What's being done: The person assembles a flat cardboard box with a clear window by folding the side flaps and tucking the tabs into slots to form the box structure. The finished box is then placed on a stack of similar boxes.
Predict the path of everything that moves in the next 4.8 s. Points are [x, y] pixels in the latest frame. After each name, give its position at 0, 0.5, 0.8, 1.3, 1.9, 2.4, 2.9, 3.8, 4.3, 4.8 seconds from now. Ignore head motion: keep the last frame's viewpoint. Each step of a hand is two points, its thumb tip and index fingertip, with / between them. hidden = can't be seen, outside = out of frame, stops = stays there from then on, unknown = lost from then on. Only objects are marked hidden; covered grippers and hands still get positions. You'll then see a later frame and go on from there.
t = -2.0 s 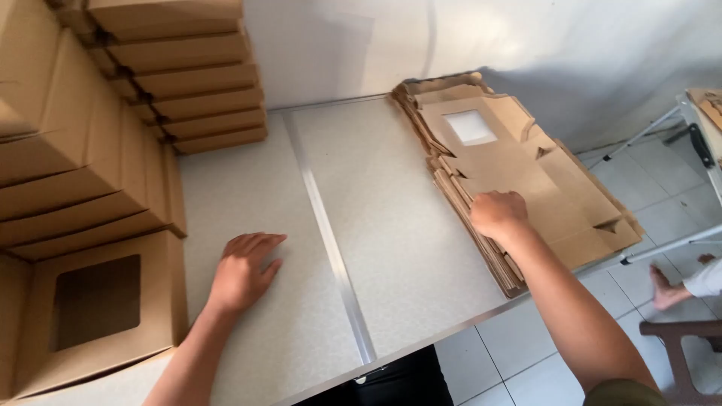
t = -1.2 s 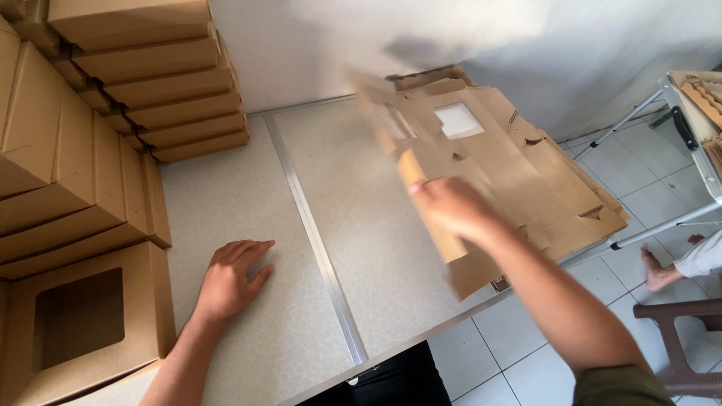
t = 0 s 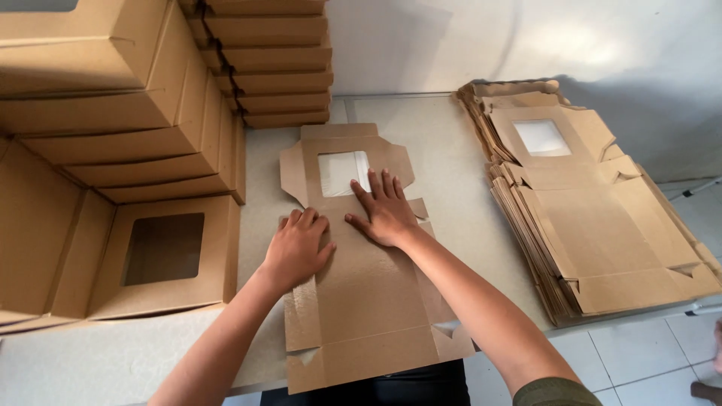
flat cardboard box blank with clear window: [359, 250] [354, 252] [354, 250] [351, 246] [355, 244] [355, 251] [358, 272] [357, 275] [361, 276] [364, 275]
left hand: [331, 245]/[323, 231] [350, 200]/[327, 179] [350, 200]/[326, 179] [343, 202]/[325, 180] [342, 203]/[324, 181] [347, 206]/[326, 182] [334, 206]/[327, 185] [340, 198]/[322, 171] stops
right hand: [345, 216]/[353, 184] [344, 215]/[349, 187] [348, 216]/[349, 185] [350, 180]/[352, 166] [344, 155]/[343, 145] [351, 154]/[343, 151] [356, 175]/[346, 169] [327, 166]/[325, 168] [356, 164]/[356, 166] [379, 179]/[374, 173]

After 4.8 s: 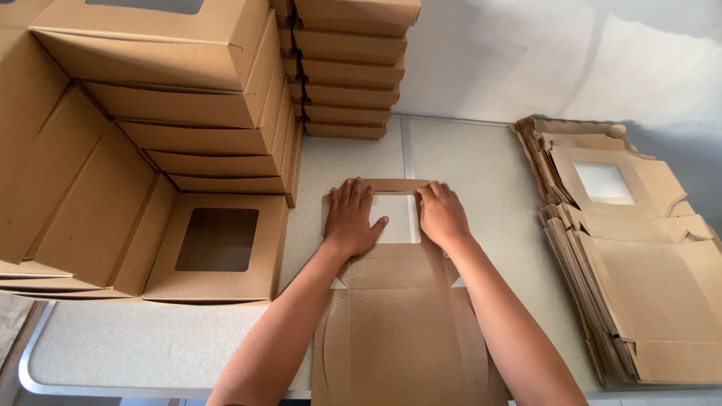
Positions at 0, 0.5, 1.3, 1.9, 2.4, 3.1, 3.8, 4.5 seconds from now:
flat cardboard box blank with clear window: [398, 298] [400, 297] [402, 295] [402, 295] [402, 285] [399, 271] [401, 270] [397, 245]
left hand: [386, 218]/[371, 189] [387, 217]/[372, 190] [386, 217]/[372, 190] [385, 215]/[370, 188] [382, 211]/[362, 186] [421, 260]/[428, 222] [418, 276]/[421, 242] [409, 251]/[410, 221]
right hand: [425, 202]/[420, 195] [451, 201]/[453, 189] [437, 208]/[433, 217] [431, 184]/[431, 186] [454, 239]/[460, 218] [439, 225]/[443, 220] [444, 236]/[441, 239] [463, 232]/[459, 212]

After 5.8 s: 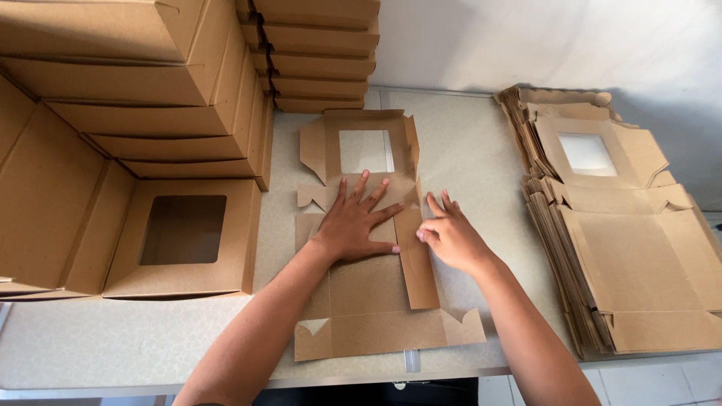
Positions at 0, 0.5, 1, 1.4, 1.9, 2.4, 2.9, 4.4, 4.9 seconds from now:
flat cardboard box blank with clear window: [370, 226] [369, 230] [367, 231] [368, 231] [367, 230] [370, 231] [368, 236] stops
left hand: [403, 250]/[403, 205] [402, 253]/[402, 206] [398, 252]/[401, 206] [400, 252]/[402, 205] [401, 253]/[401, 207] [392, 231]/[390, 186] [347, 187]/[323, 153] [336, 165]/[324, 156] [332, 133]/[325, 132]
right hand: [422, 235]/[423, 241] [432, 296]/[437, 306] [449, 320]/[446, 306] [447, 337]/[446, 352] [435, 292]/[440, 301] [405, 144]/[417, 134] [371, 175]/[388, 163] [355, 171]/[385, 157] [354, 172]/[384, 158]

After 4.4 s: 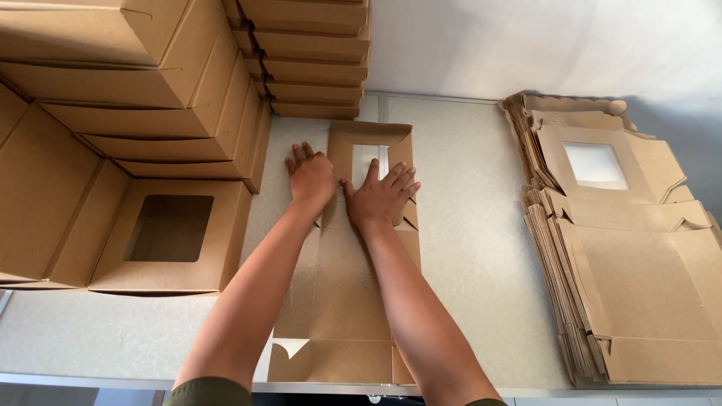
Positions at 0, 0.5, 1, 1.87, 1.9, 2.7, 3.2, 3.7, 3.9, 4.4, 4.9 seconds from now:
left hand: [330, 170]/[320, 161] [328, 138]/[323, 136] [327, 131]/[324, 119] [363, 147]/[366, 139] [365, 147]/[369, 139] [324, 202]/[310, 171] [323, 213]/[332, 210] [330, 220]/[328, 223] [326, 218]/[324, 221] [319, 218]/[319, 223] [314, 207]/[318, 209]
right hand: [344, 177]/[377, 164] [343, 177]/[376, 164] [344, 178]/[376, 164] [346, 180]/[377, 165] [346, 181]/[376, 165] [347, 179]/[374, 164] [352, 177]/[372, 165] [346, 208]/[364, 180] [346, 194]/[363, 177] [337, 211]/[359, 181] [335, 213]/[361, 181]

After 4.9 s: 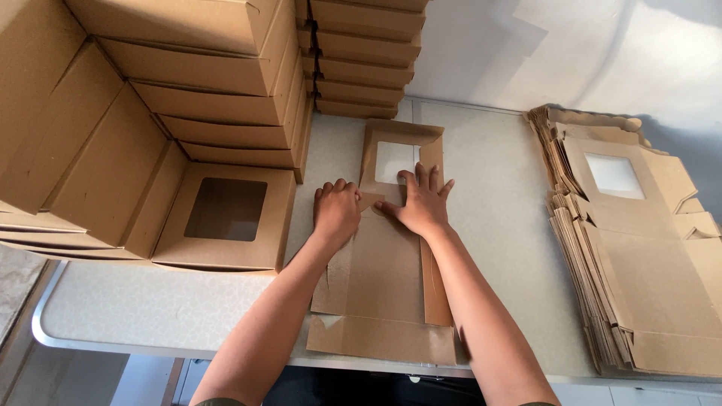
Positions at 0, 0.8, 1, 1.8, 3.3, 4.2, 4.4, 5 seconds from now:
flat cardboard box blank with clear window: [389, 233] [398, 233] [404, 232] [424, 227] stops
left hand: [352, 199]/[355, 201] [344, 206]/[346, 198] [353, 197]/[350, 185] [388, 224]/[399, 194] [375, 236]/[369, 239] [375, 259]/[370, 263] [373, 267]/[370, 272] [368, 289]/[369, 294]
right hand: [377, 204]/[399, 176] [394, 192]/[409, 174] [399, 203]/[411, 193] [403, 231]/[408, 209] [397, 243]/[399, 219] stops

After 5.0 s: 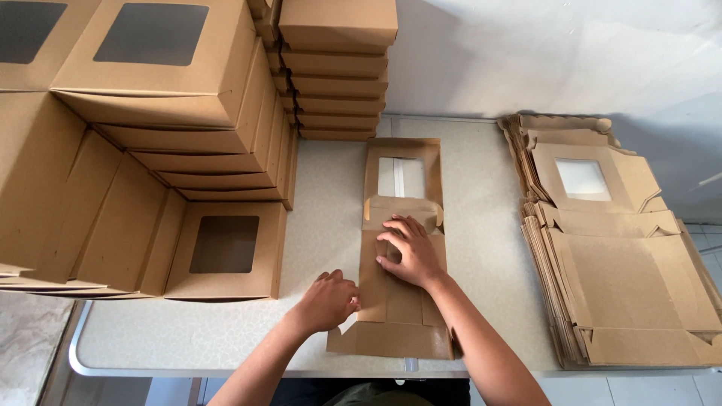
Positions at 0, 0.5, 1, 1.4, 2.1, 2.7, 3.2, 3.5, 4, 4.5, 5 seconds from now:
left hand: [355, 303]/[356, 306] [337, 315]/[334, 328] [353, 337]/[355, 350] [354, 332]/[358, 342] [370, 328]/[375, 340] [465, 299]/[420, 315] [447, 282]/[431, 292] [441, 283]/[435, 291] [464, 285]/[456, 299] [458, 283]/[453, 295] [458, 273]/[456, 285]
right hand: [380, 260]/[380, 241] [379, 257]/[380, 240] [379, 257]/[381, 242] [421, 249]/[421, 249] [457, 334]/[458, 329] [446, 350]/[472, 356] [466, 319]/[481, 339] [463, 316]/[478, 333] [461, 304]/[469, 314] [462, 297]/[469, 278] [471, 304]/[473, 289]

